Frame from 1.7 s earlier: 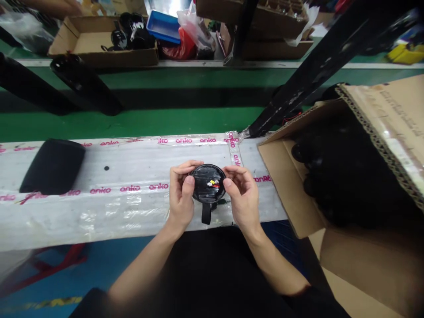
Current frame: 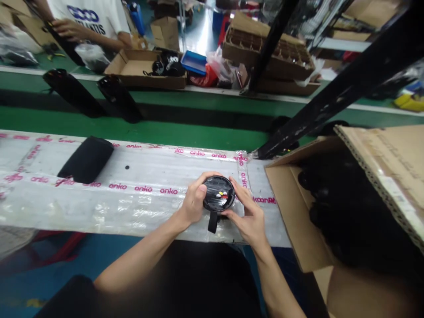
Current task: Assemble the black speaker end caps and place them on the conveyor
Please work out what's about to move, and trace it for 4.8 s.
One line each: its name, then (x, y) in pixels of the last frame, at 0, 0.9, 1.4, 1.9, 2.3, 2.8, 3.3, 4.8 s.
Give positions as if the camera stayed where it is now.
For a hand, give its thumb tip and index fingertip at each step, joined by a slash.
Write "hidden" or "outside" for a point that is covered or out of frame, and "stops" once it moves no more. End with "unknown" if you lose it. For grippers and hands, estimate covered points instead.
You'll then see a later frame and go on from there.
black cylindrical speaker: (217, 200) (197, 120) (180, 100) (179, 105) stops
black end cap with strap: (218, 193) (199, 103) (178, 80) (176, 88) stops
black cylindrical speaker: (87, 160) (87, 160) (87, 160) (105, 164) (213, 181) (222, 193) (222, 189) (224, 194)
black end cap with strap: hidden hidden hidden (289, 198) (273, 191) (269, 194) stops
left hand: (206, 184)/(221, 178) (207, 139)/(197, 119) (176, 120)/(168, 107) (128, 167)/(105, 149) (222, 204)/(206, 168) (203, 181)/(225, 202) (220, 205)/(213, 170) (217, 204)/(218, 177)
right hand: (220, 210)/(230, 182) (298, 190)/(309, 183) (307, 194)/(307, 187) (282, 189)/(281, 183) (243, 194)/(243, 182) (212, 214)/(232, 172) (223, 203)/(230, 168) (232, 214)/(250, 192)

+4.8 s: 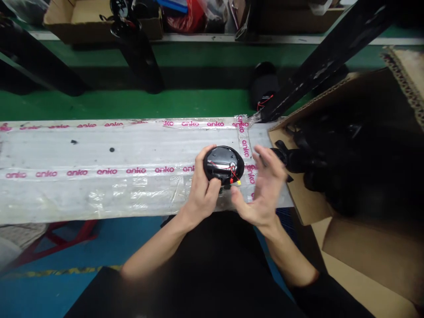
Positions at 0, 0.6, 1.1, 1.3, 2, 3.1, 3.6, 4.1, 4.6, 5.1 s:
black end cap with strap: (273, 161) (273, 161) (273, 161) (273, 161) (273, 161) (273, 161) (273, 161) (271, 160) (269, 159) (251, 167)
left hand: (216, 179)/(214, 148) (215, 179)/(216, 172) (212, 176)/(211, 180) (218, 168)/(218, 162) (234, 157)/(230, 144) (216, 148)/(211, 155) (216, 150)/(207, 153) (219, 148)/(211, 152) (221, 179)/(214, 166) (237, 174)/(237, 170)
right hand: (234, 186)/(255, 161) (229, 182)/(223, 178) (232, 179)/(230, 181) (230, 182)/(225, 181) (232, 150)/(239, 152) (232, 158)/(239, 157) (235, 151)/(239, 156) (241, 151)/(240, 152) (265, 167)/(266, 145) (249, 174)/(247, 152)

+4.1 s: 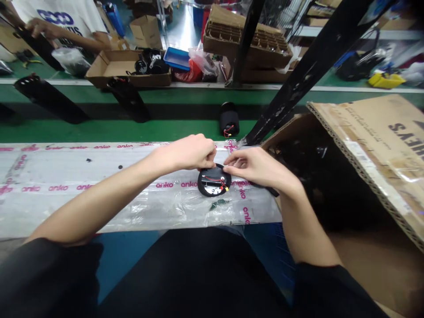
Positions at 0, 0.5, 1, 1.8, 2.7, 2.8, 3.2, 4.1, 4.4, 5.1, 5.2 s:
black end cap with strap: (258, 176) (258, 176) (242, 182) (244, 165) (240, 167) (240, 168) (244, 171) (241, 170) (240, 171) (219, 178) (215, 176)
left hand: (212, 164)/(205, 167) (213, 189)/(208, 178) (226, 184)/(225, 180) (227, 174)/(227, 172) (225, 186)/(217, 176) (222, 184)/(215, 182) (226, 175)/(228, 174) (226, 176)/(228, 175) (226, 180)/(228, 173) (210, 196)/(209, 157) (204, 181)/(210, 157)
right hand: (228, 166)/(229, 167) (255, 183)/(254, 164) (241, 189)/(238, 170) (258, 161)/(229, 158) (246, 178)/(232, 153) (247, 177)/(232, 154) (250, 183)/(236, 158) (248, 182)/(237, 157) (238, 188)/(236, 156) (204, 196)/(221, 163) (201, 192)/(220, 163)

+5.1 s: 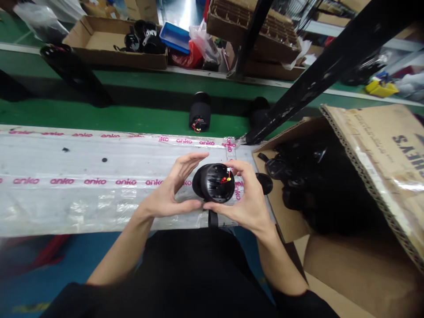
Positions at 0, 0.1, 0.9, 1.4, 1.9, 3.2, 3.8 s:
black cylindrical speaker: (205, 182) (208, 183) (213, 186) (214, 186) (211, 184) (205, 169) (203, 96)
black end cap with strap: (219, 183) (214, 180) (215, 179) (215, 180) (212, 178) (209, 161) (205, 83)
black cylindrical speaker: (200, 111) (200, 111) (200, 111) (200, 111) (200, 111) (183, 107) (160, 149)
left hand: (208, 203)/(208, 158) (202, 186)/(209, 158) (199, 175)/(200, 171) (199, 166)/(196, 173) (197, 166)/(215, 161) (191, 115)/(171, 98) (169, 163)/(159, 115)
right hand: (201, 201)/(222, 166) (197, 196)/(220, 165) (227, 181)/(230, 174) (227, 183)/(226, 175) (228, 178)/(226, 171) (203, 180)/(209, 150) (196, 109)/(206, 92)

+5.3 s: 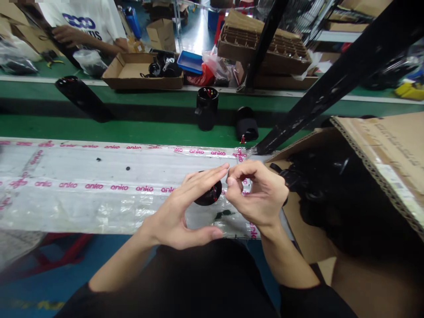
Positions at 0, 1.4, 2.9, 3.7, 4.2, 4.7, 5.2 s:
black cylindrical speaker: (208, 189) (221, 185) (221, 182) (221, 182) (221, 183) stops
left hand: (224, 239)/(230, 174) (220, 198)/(210, 171) (216, 195)/(215, 197) (226, 176)/(230, 170) (215, 164)/(213, 170) (215, 171)/(207, 174) (217, 176)/(217, 174)
right hand: (229, 179)/(231, 183) (225, 194)/(227, 174) (230, 195)/(225, 196) (228, 169)/(234, 170) (230, 174)/(230, 170) (232, 169)/(229, 172) (229, 175)/(237, 176)

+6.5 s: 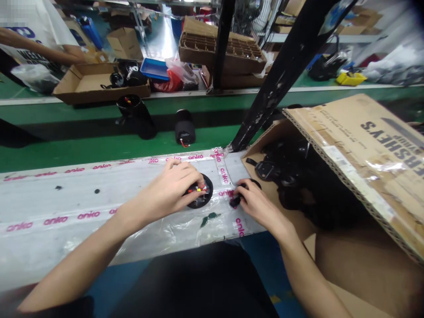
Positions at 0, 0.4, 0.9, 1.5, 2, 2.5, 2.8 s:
black end cap with strap: (248, 190) (235, 195) (223, 180) (220, 175) (208, 175) (211, 178) (215, 178)
left hand: (202, 189)/(200, 188) (204, 185)/(190, 183) (214, 185)/(197, 181) (204, 184)/(206, 185) (206, 187)/(204, 181) (204, 185)/(199, 186) (202, 183)/(206, 182)
right hand: (243, 196)/(235, 196) (230, 201)/(235, 178) (235, 179)/(217, 167) (236, 172)/(214, 156) (215, 184)/(209, 155) (224, 184)/(212, 157) (225, 187)/(217, 157)

